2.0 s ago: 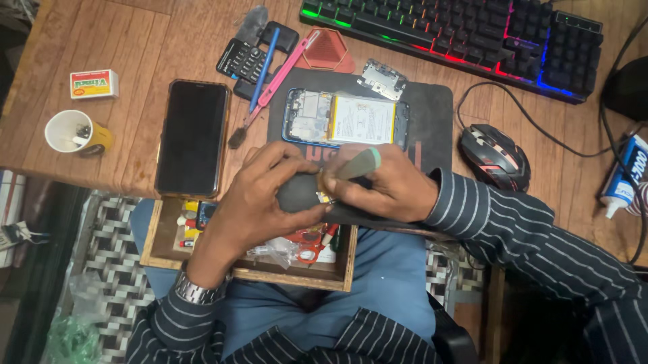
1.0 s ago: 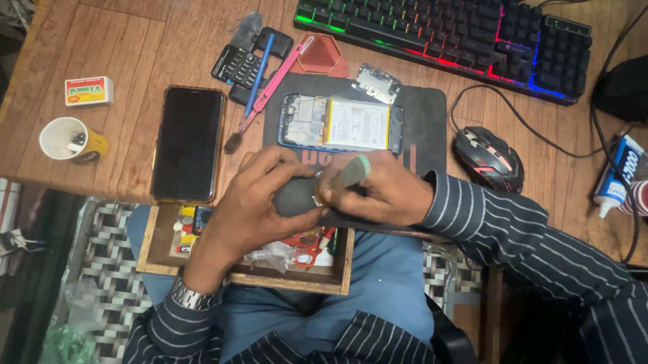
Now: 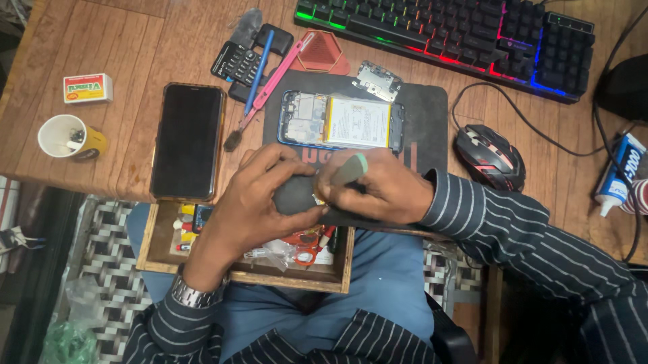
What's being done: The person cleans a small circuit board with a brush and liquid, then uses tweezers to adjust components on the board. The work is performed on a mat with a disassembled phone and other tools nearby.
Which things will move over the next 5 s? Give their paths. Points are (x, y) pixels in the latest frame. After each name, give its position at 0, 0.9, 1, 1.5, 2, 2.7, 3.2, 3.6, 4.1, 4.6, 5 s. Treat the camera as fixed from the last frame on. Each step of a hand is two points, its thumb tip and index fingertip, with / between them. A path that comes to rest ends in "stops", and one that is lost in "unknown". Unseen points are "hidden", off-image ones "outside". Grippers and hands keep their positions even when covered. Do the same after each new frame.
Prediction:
small brush with pale green handle: (344, 173) (346, 172) (352, 169) (360, 167) (371, 157) (363, 153) (364, 153) (360, 162) stops
left hand: (319, 213)/(310, 169) (318, 218)/(308, 173) (321, 216)/(312, 172) (330, 210)/(322, 169) (343, 199)/(335, 158) (339, 195)/(331, 153) (336, 199)/(327, 156) (335, 201)/(327, 160) (334, 203)/(326, 161) (328, 207)/(319, 164) (329, 202)/(319, 160)
right hand: (333, 194)/(330, 194) (334, 196)/(328, 193) (337, 190)/(332, 186) (344, 186)/(339, 183) (356, 176)/(352, 174) (350, 176)/(347, 174) (350, 174)/(344, 170) (347, 186)/(342, 183) (346, 187)/(341, 184) (341, 185)/(335, 179) (340, 188)/(336, 182)

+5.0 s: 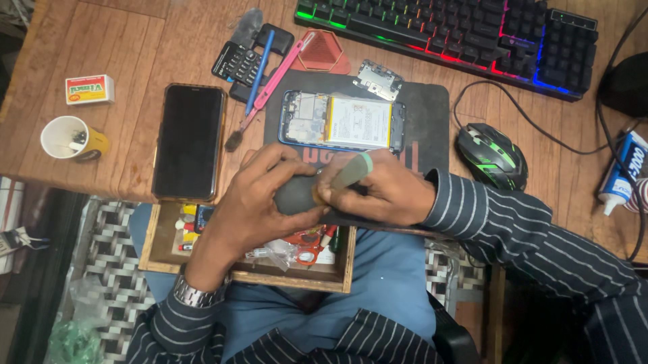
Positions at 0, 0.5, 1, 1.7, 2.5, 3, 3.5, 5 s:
small brush with pale green handle: (347, 174) (345, 172) (352, 163) (349, 169) (331, 184) (339, 175) (355, 171) (368, 185)
left hand: (321, 213)/(310, 171) (319, 209)/(310, 167) (321, 210)/(312, 166) (324, 214)/(314, 170) (303, 235)/(291, 193) (308, 225)/(299, 184) (326, 214)/(318, 173) (343, 227)/(335, 190)
right hand: (332, 200)/(328, 194) (329, 194)/(326, 189) (334, 183)/(329, 180) (336, 194)/(332, 190) (319, 209)/(314, 205) (332, 199)/(328, 199) (345, 190)/(341, 190) (361, 205)/(356, 202)

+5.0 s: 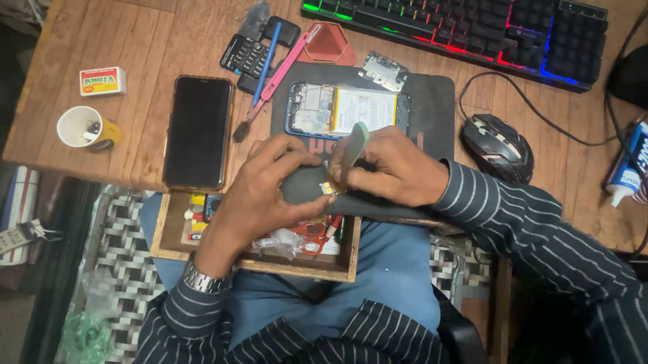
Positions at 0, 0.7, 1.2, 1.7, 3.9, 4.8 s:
small brush with pale green handle: (351, 154) (428, 260) (294, 293) (233, 269) hidden outside
left hand: (327, 200)/(319, 160) (329, 264)/(323, 218) (264, 248)/(277, 243) (232, 230)/(237, 227) unknown
right hand: (344, 174)/(340, 173) (393, 260)/(393, 240) (276, 292)/(281, 261) (267, 300)/(276, 264) outside unknown

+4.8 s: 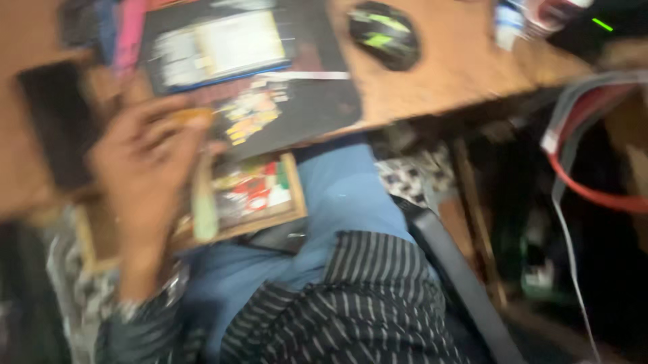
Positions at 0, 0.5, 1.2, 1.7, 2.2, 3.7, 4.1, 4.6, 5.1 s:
small brush with pale green handle: (201, 174) (205, 163) (203, 161) (218, 154) (227, 134) (234, 129) (234, 126) stops
dark brown bottle with label: hidden hidden hidden (344, 62) (338, 41) (333, 28) (333, 25) (334, 16) (339, 17)
left hand: (198, 120)/(185, 97) (195, 113)/(194, 98) (196, 123)/(193, 97) (208, 106)/(210, 93) (210, 87)/(210, 68) (214, 80)/(218, 63) (213, 80)/(217, 62) (214, 77)/(219, 59) (212, 73)/(218, 55)

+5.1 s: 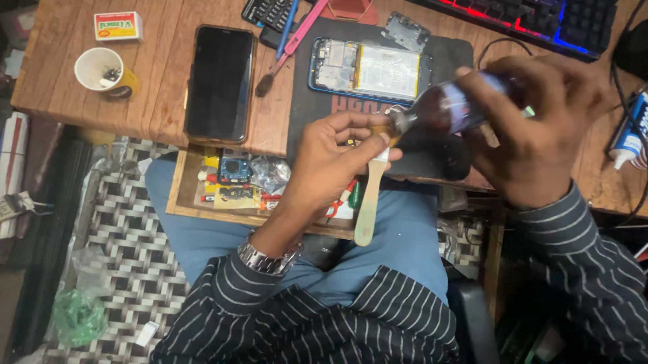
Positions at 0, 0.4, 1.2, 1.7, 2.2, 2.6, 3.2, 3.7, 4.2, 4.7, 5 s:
small brush with pale green handle: (375, 182) (381, 187) (392, 177) (427, 147) (432, 109) (394, 104) (406, 86) (411, 88) (411, 88) (412, 88) (407, 91)
dark brown bottle with label: (462, 103) (557, 96) (610, 120) (612, 112) stops
left hand: (381, 139)/(385, 121) (383, 141)/(387, 121) (388, 130)/(386, 113) (395, 106)/(386, 93) (373, 142)/(359, 94) (374, 137)/(365, 100) (387, 116)/(384, 72) (389, 121)/(388, 70) (389, 124)/(388, 71) (392, 124)/(388, 75) (391, 126)/(386, 76)
right hand: (470, 124)/(468, 82) (531, 130)/(583, 85) (571, 138)/(636, 110) (423, 189)/(471, 145) (417, 115)/(415, 106) (385, 119)/(383, 109) (392, 98)/(399, 82) (398, 99)/(403, 81) (398, 103)/(402, 83) stops

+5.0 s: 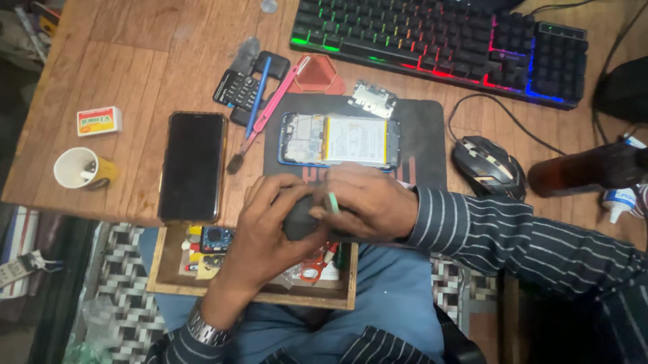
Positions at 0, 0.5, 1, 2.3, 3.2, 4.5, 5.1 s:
small brush with pale green handle: (328, 204) (330, 206) (329, 203) (330, 210) (328, 193) (330, 187) (333, 188)
left hand: (322, 232)/(310, 187) (325, 231)/(313, 188) (325, 232)/(313, 187) (324, 233)/(311, 189) (324, 231)/(311, 188) (324, 233)/(309, 195) (324, 239)/(307, 203)

